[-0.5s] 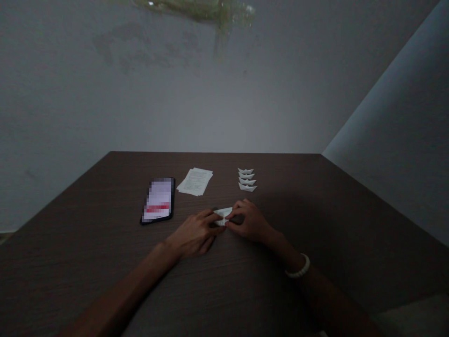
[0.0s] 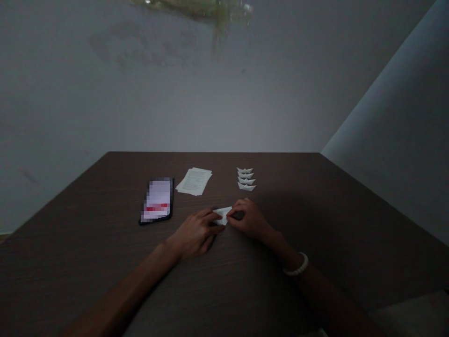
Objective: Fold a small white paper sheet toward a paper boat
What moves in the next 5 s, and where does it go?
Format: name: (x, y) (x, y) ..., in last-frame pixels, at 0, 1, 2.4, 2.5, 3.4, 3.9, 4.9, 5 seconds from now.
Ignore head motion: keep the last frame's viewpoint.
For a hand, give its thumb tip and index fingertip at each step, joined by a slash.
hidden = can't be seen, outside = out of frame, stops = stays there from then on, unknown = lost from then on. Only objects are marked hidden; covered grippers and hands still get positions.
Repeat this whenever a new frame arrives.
left hand: (214, 233)/(226, 230) (213, 230)/(224, 229) (213, 229)/(224, 228) (213, 224)/(222, 222) (215, 221)/(220, 211) (214, 221)/(221, 208) (214, 217)/(218, 220) (214, 217)/(218, 219)
right hand: (228, 217)/(228, 218) (227, 220)/(228, 214) (229, 214)/(228, 206) (226, 219)/(227, 208) (226, 220)/(228, 209) (226, 220)/(226, 210) (221, 217)/(221, 217) (221, 217)/(221, 217)

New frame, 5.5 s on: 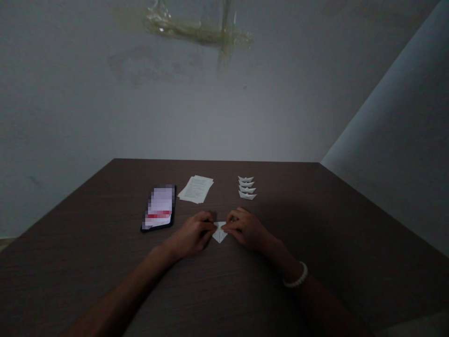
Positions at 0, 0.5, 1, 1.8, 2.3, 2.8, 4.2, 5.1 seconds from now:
left hand: (214, 231)/(219, 234) (216, 238)/(222, 233) (220, 242)/(225, 237) (220, 241)/(225, 237) (220, 242)/(228, 233) (219, 241)/(226, 234) (218, 239)/(225, 235) (210, 238)/(207, 245)
right hand: (226, 230)/(222, 232) (226, 232)/(223, 230) (227, 225)/(227, 227) (234, 219)/(234, 220) (231, 221)/(233, 220) (231, 221)/(233, 219) (225, 225)/(229, 221) (225, 225)/(229, 222)

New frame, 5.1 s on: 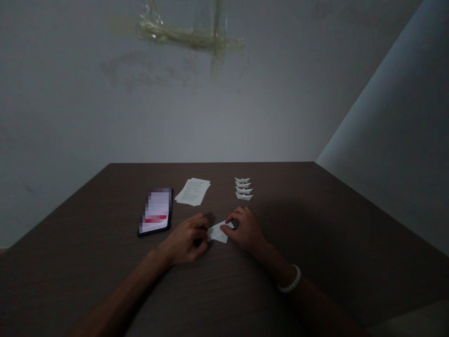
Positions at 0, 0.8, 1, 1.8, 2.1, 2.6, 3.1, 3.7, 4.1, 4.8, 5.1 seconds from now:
small white folded paper: (219, 231) (224, 226) (224, 226) (223, 225) (223, 225) (226, 225) (222, 228) (221, 228) (221, 232) (221, 226) (220, 225)
left hand: (206, 240)/(204, 248) (212, 241)/(220, 241) (213, 241)/(220, 241) (212, 238)/(220, 240) (214, 240)/(222, 238) (213, 240)/(222, 237) (213, 231)/(215, 232) (211, 231)/(210, 228) (211, 231)/(210, 231) (209, 225)/(209, 228) (212, 228)/(215, 228)
right hand: (222, 227)/(226, 224) (227, 221)/(228, 223) (225, 224)/(228, 223) (223, 227)/(229, 223) (225, 224)/(229, 224) (238, 213)/(240, 216) (227, 228)/(228, 222) (231, 230)/(231, 224) (230, 231)/(231, 228) (226, 226)/(225, 221) (228, 225)/(224, 227)

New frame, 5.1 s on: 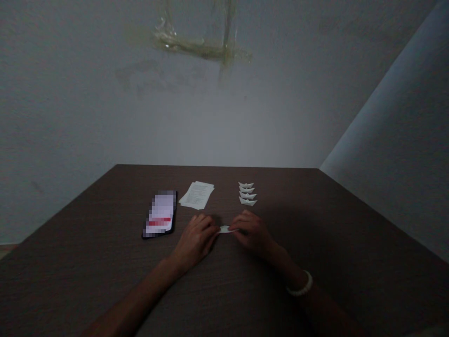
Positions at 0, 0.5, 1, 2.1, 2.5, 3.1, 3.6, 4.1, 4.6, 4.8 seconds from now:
left hand: (217, 232)/(220, 232) (216, 236)/(217, 240) (218, 237)/(217, 240) (220, 236)/(217, 239) (220, 237)/(215, 242) (218, 243)/(219, 246) (213, 243)/(211, 248) (219, 239)/(220, 238) (221, 235)/(220, 237) (222, 234)/(220, 238)
right hand: (232, 229)/(229, 232) (230, 239)/(228, 238) (229, 238)/(230, 236) (228, 235)/(230, 237) (228, 237)/(228, 236) (228, 240)/(227, 240) (232, 240)/(235, 239) (230, 237)/(233, 236) (228, 232)/(231, 232) (227, 232)/(230, 231)

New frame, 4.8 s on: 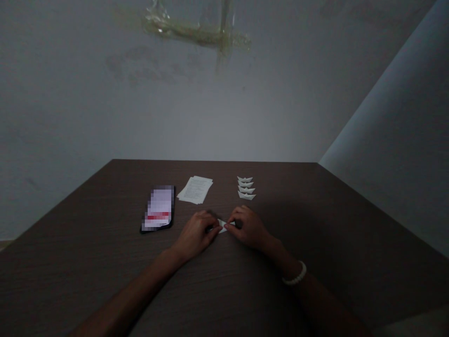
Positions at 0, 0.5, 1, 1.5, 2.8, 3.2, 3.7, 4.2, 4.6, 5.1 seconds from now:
left hand: (220, 228)/(218, 232) (220, 227)/(217, 232) (220, 228)/(219, 232) (220, 227)/(218, 229) (214, 227)/(211, 231) (212, 229)/(208, 228) (212, 235)/(221, 238) (207, 239)/(211, 247) (208, 239)/(213, 246) (213, 242)/(219, 244)

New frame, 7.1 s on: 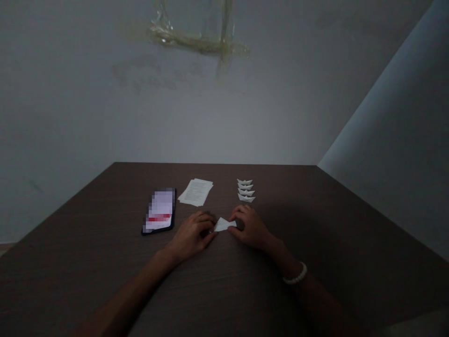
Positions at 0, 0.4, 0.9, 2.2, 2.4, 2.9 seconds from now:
left hand: (216, 233)/(214, 234) (213, 231)/(216, 225) (214, 231)/(214, 231) (213, 227)/(214, 229) (214, 228)/(213, 233) (214, 231)/(214, 236)
right hand: (230, 229)/(230, 222) (229, 228)/(229, 228) (230, 228)/(226, 220) (234, 223)/(232, 223) (227, 227)/(223, 226) (224, 235)/(223, 232)

